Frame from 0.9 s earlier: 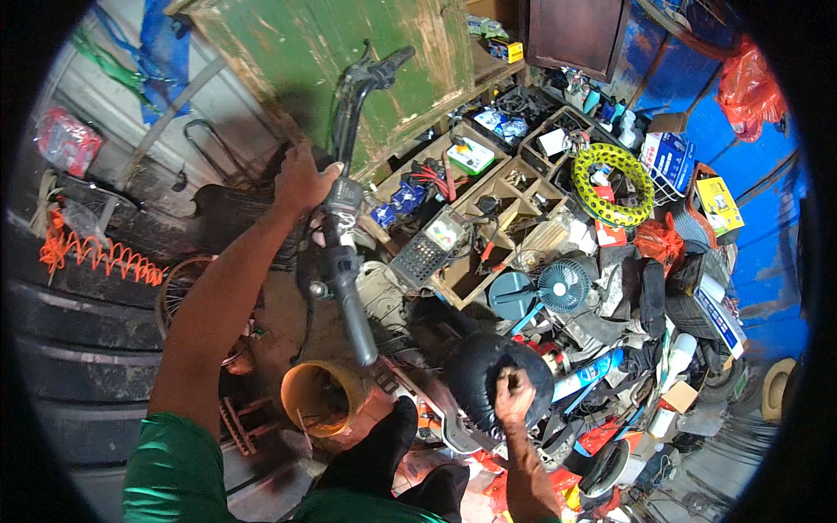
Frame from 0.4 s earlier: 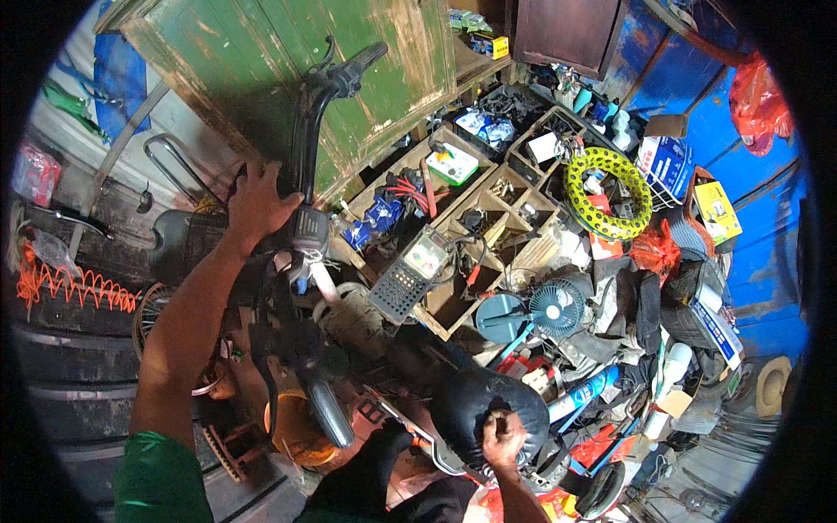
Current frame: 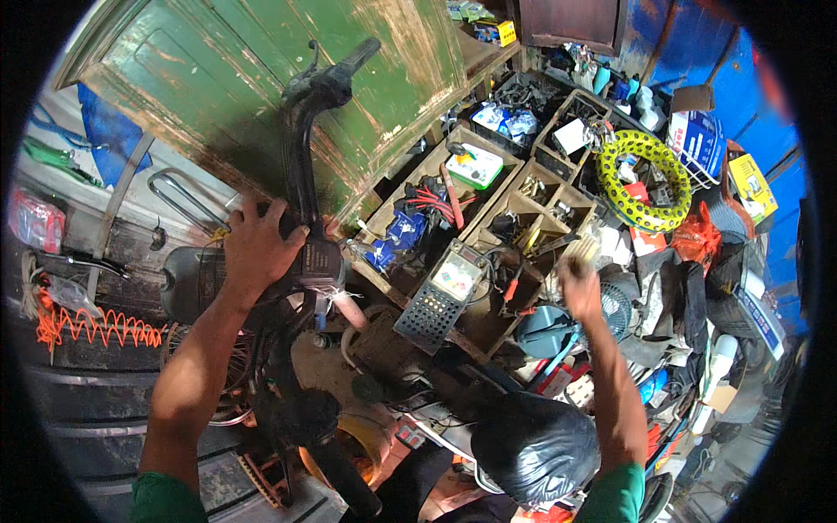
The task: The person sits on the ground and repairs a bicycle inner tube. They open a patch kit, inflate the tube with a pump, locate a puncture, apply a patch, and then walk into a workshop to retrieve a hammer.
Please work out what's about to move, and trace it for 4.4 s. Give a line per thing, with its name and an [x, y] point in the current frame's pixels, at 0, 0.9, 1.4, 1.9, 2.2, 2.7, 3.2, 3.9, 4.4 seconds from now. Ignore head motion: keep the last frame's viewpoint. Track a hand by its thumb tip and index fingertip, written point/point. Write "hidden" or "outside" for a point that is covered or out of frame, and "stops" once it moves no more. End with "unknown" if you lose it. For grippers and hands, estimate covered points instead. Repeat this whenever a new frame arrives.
wooden-handled hammer: hidden hidden hidden hidden [595, 121] [672, 250] [633, 473] outside hidden
left hand: [302, 233]/[282, 203] [303, 227]/[282, 192] [556, 181]/[551, 162] [564, 153]/[556, 151] [588, 94]/[578, 99] [655, 224]/[634, 234] [586, 480]/[577, 479] outside outside
right hand: [562, 271]/[566, 271] [541, 267]/[559, 272] [532, 269]/[551, 270] [530, 270]/[552, 272] [534, 270]/[555, 274] [533, 266]/[553, 267] [671, 449]/[662, 421] outside outside

